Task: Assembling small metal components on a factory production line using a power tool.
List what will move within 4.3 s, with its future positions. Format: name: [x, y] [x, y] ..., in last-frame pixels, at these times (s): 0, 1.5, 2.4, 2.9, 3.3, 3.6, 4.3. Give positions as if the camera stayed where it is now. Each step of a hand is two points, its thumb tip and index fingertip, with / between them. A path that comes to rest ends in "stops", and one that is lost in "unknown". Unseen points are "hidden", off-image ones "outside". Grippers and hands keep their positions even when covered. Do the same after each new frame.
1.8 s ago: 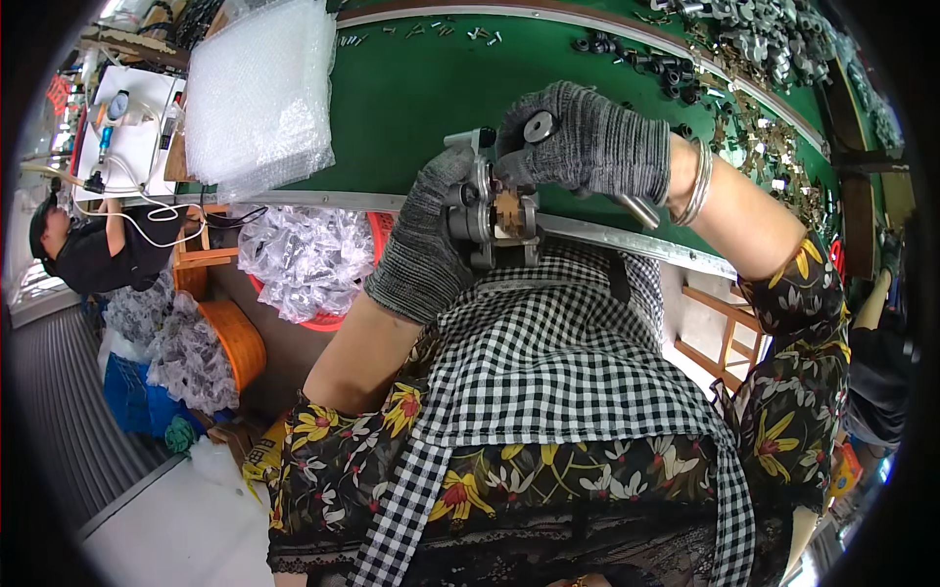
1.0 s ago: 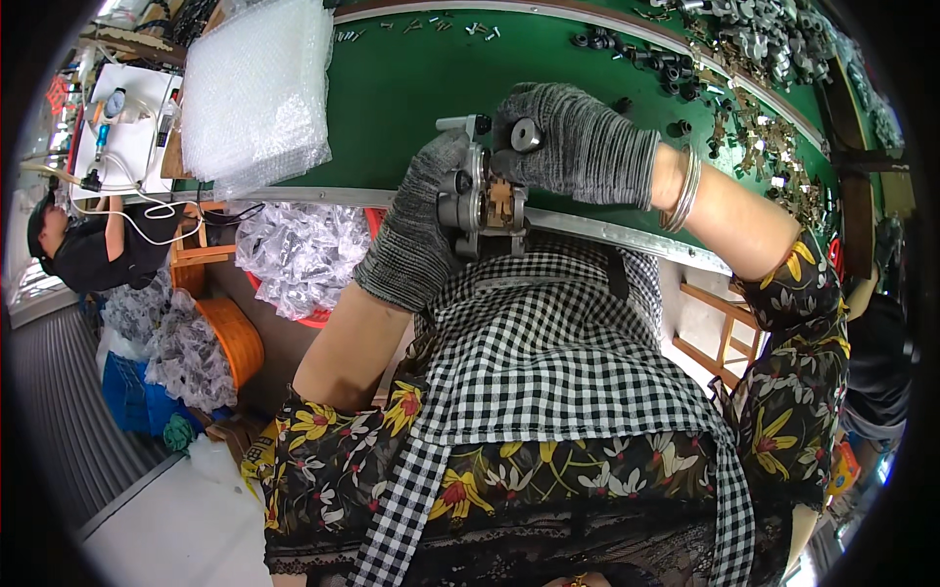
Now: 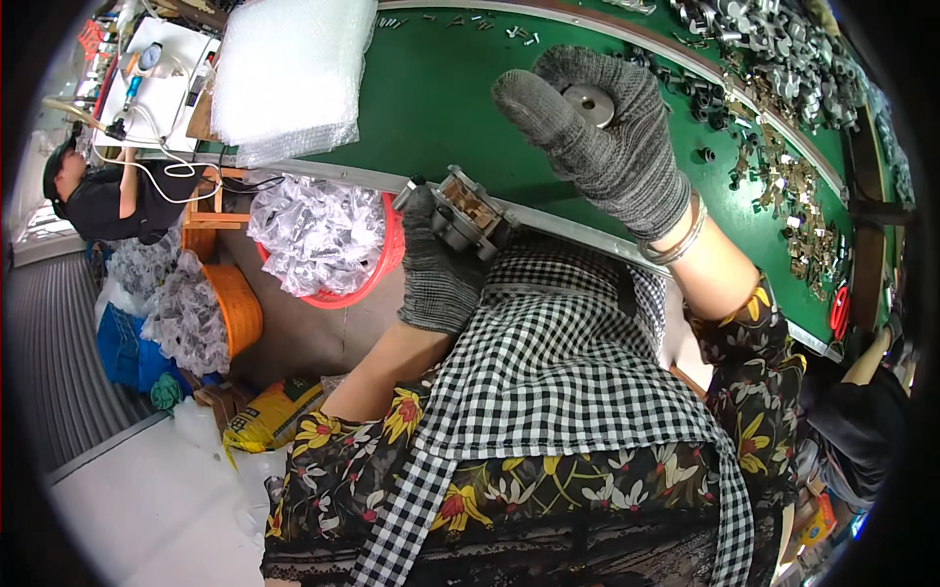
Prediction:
silver brake caliper: [464, 211] [473, 206] [477, 194] stops
steel rod punch tool: [587, 107] [592, 91] [583, 102] [612, 103] [601, 104] [604, 99] [619, 119]
left hand: [415, 187]/[444, 191] [425, 190]/[453, 181] [466, 209]/[490, 211] [454, 200]/[483, 200] [480, 204]/[475, 189] [493, 205]/[474, 183] [495, 206]/[478, 193]
right hand: [495, 127]/[486, 88] [530, 83]/[573, 112] [526, 85]/[544, 102] [560, 72]/[584, 113] [545, 123]/[537, 76] [546, 112]/[538, 75] [576, 59]/[584, 99]

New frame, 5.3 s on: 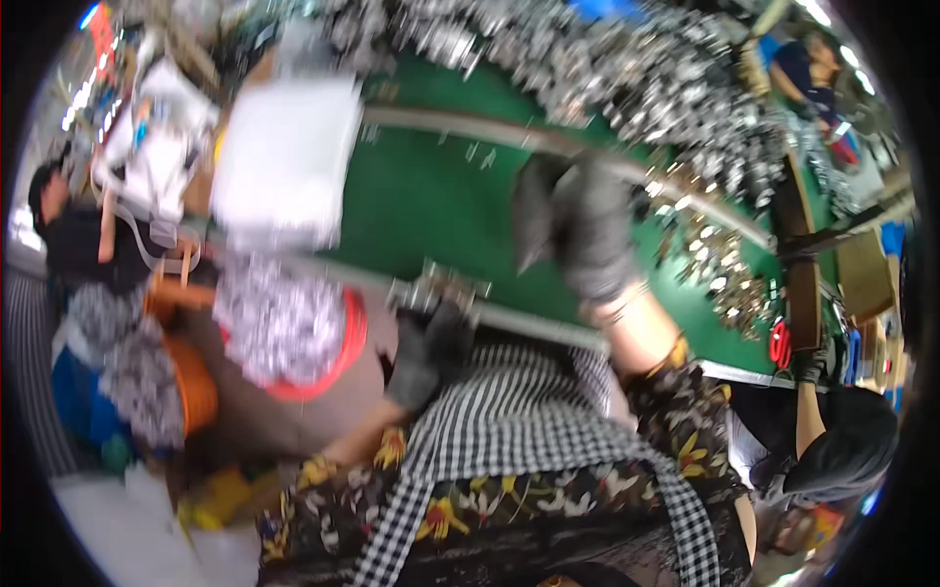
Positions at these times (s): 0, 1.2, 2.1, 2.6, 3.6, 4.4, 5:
silver brake caliper: [445, 289] [424, 316] [440, 303] [547, 146] [533, 28] hidden hidden
steel rod punch tool: hidden hidden [611, 261] [632, 279] [616, 284] [641, 272] [639, 269]
left hand: [454, 299]/[452, 294] [448, 319]/[422, 295] [429, 332]/[431, 297] [544, 125]/[548, 127] [539, 17]/[516, 16] [741, 181]/[749, 180] [739, 184]/[762, 180]
right hand: [534, 164]/[544, 221] [416, 241]/[394, 218] [703, 193]/[663, 228] [709, 240]/[694, 256] [684, 243]/[673, 261] [685, 230]/[671, 240] [689, 226]/[675, 238]

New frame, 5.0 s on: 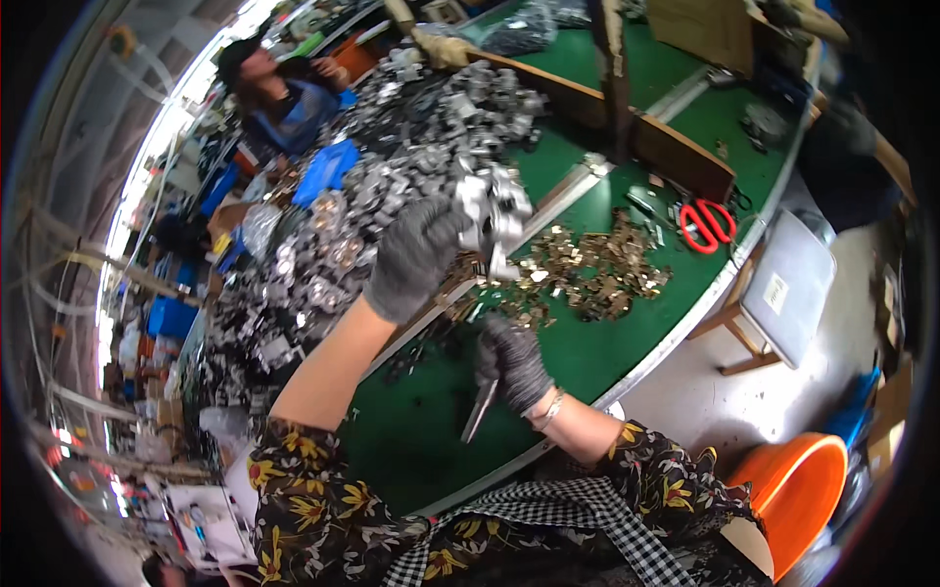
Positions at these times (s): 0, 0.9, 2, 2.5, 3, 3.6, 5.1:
silver brake caliper: [492, 213] [408, 432] [425, 472] [430, 465] [442, 457] [429, 499] [432, 516]
steel rod punch tool: [480, 406] [432, 415] hidden [632, 278] [462, 435] [419, 467] [418, 484]
brass spring clip: hidden hidden hidden hidden [430, 457] [424, 496] [439, 513]
left hand: [473, 246]/[478, 218] [374, 430]/[403, 407] [412, 477]/[430, 454] [413, 468]/[432, 449] [409, 444]/[436, 435] [393, 478]/[428, 470] [401, 491]/[429, 486]
right hand: [491, 319]/[491, 342] [402, 432]/[413, 406] [515, 308]/[527, 275] [538, 245]/[548, 241] [422, 445]/[421, 428] [418, 484]/[411, 471] [427, 496]/[427, 486]

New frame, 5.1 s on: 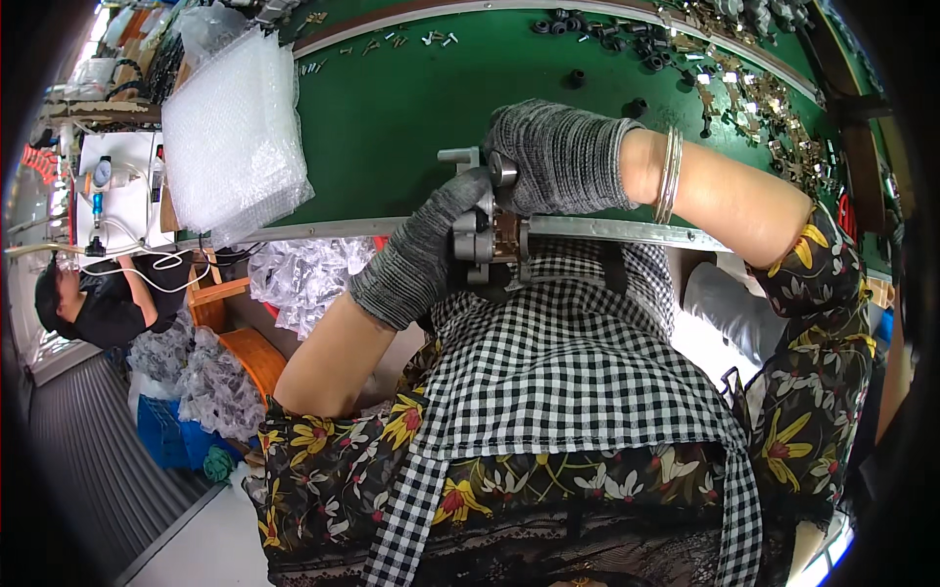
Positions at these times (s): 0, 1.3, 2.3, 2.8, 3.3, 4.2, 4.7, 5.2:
silver brake caliper: [492, 235] [455, 227] [446, 239] [468, 222] [459, 226] [443, 233] outside hidden
steel rod punch tool: [505, 173] hidden [440, 144] [554, 194] [435, 192] [570, 126] [684, 108] [673, 107]
brass spring clip: [507, 235] [454, 212] [449, 227] [471, 211] [463, 214] [449, 219] outside hidden
left hand: [480, 169]/[507, 187] [394, 213]/[453, 202] [391, 230]/[438, 217] [416, 215]/[461, 223] [412, 214]/[452, 239] [396, 219]/[438, 212] outside unknown
right hand: [512, 198]/[514, 184] [413, 87]/[332, 138] outside/[514, 9] [850, 146]/[745, 160] [336, 246]/[299, 191] [806, 48]/[749, 98] [739, 29]/[727, 55] [730, 45]/[722, 58]

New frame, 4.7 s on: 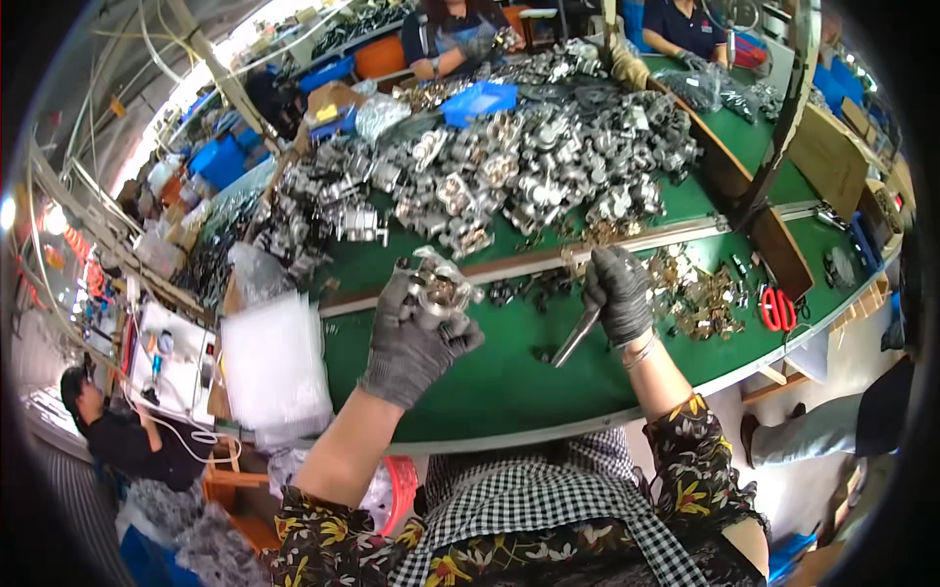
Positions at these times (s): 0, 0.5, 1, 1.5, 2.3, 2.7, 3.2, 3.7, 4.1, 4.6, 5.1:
silver brake caliper: [438, 289] [457, 97] [449, 94] hidden hidden hidden hidden hidden hidden hidden hidden
silver brake caliper: hidden hidden hidden hidden hidden hidden hidden [606, 112] [640, 121] [533, 339] [521, 393]
steel rod punch tool: [577, 333] [585, 326] [585, 325] [590, 322] [584, 320] [595, 316] [592, 323] [579, 325] [587, 319] [627, 393] [585, 357]
left hand: [410, 269]/[451, 281] [455, 75]/[473, 90] [474, 92]/[441, 89] [505, 111]/[494, 116] [630, 123]/[617, 94] [637, 138]/[623, 106] [618, 114]/[621, 100] [614, 115]/[609, 106] [645, 109]/[639, 101] [554, 323]/[551, 317] [489, 355]/[526, 361]
right hand: [607, 250]/[605, 274] [623, 249]/[619, 264] [620, 253]/[613, 270] [617, 255]/[611, 268] [609, 255]/[603, 268] [596, 262]/[587, 285] [588, 268]/[584, 292] [584, 266]/[581, 288] [622, 247]/[609, 261] [568, 329]/[562, 317] [548, 365]/[561, 363]

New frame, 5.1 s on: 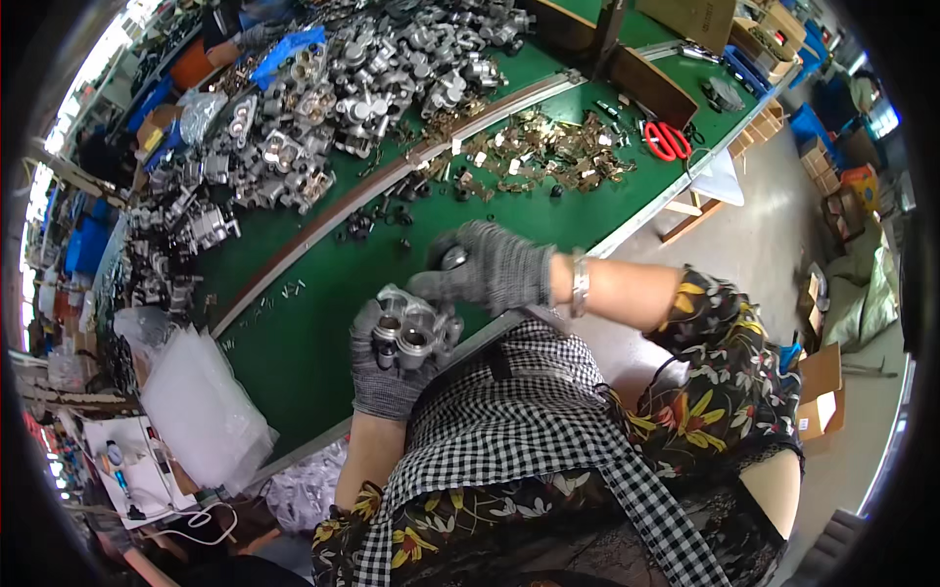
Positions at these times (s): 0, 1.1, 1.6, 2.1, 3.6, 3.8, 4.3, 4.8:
silver brake caliper: [411, 327] [400, 347] [395, 349] [387, 358] [387, 366] [383, 369] [390, 386] [352, 394]
steel rod punch tool: [458, 260] hidden [567, 281] [470, 242] [383, 330] [381, 329] [383, 343] hidden
brass spring clip: hidden [480, 190] [464, 263] [473, 273] [400, 365] [394, 366] [400, 383] [365, 388]
left hand: [359, 305]/[401, 292] [366, 338]/[392, 320] [363, 339]/[391, 320] [336, 340]/[378, 320] [347, 328]/[378, 326] [345, 333]/[374, 327] [345, 352]/[372, 345] [328, 372]/[359, 370]
right hand: [420, 287]/[438, 277] [479, 178]/[477, 161] [482, 264]/[486, 262] [466, 258]/[458, 248] [389, 333]/[375, 320] [388, 338]/[376, 326] [394, 352]/[378, 341] [357, 337]/[352, 323]

